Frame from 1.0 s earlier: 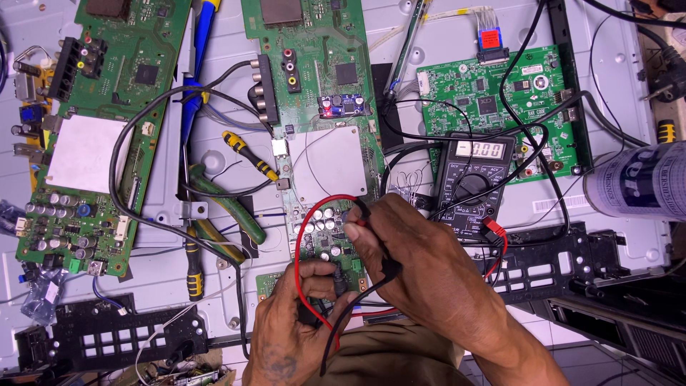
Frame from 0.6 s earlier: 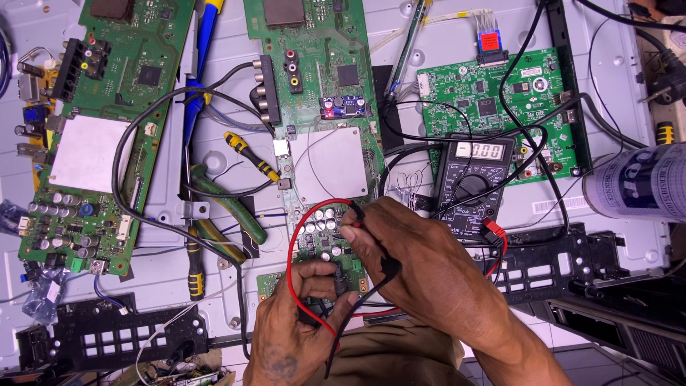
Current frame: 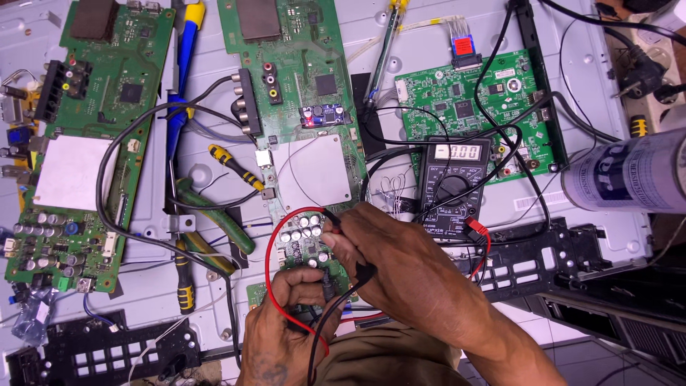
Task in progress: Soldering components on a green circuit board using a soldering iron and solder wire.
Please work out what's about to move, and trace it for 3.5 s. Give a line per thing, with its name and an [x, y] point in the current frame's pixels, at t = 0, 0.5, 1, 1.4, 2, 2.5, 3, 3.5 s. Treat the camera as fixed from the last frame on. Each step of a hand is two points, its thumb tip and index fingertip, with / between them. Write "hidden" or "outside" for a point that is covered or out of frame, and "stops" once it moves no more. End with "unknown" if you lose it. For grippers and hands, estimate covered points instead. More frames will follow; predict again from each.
multimeter probe with red lead: [331, 220] [331, 222] [325, 221] [337, 224] [351, 238] [354, 240] [347, 225] [344, 224]
multimeter probe with black lead: [364, 273] [365, 275] [357, 271] [376, 269] [393, 279] [395, 281] [385, 272] [379, 272]
left hand: [342, 308]/[317, 277] [338, 299]/[320, 278] [323, 294]/[323, 269] [323, 293]/[324, 266] [324, 293]/[324, 269] [329, 290]/[327, 269] stops
right hand: [328, 244]/[337, 251] [333, 248]/[331, 245] [325, 246]/[337, 254] [329, 248]/[338, 253] [341, 262]/[338, 254] [344, 257]/[336, 247] [339, 247]/[346, 253] [342, 246]/[351, 251]

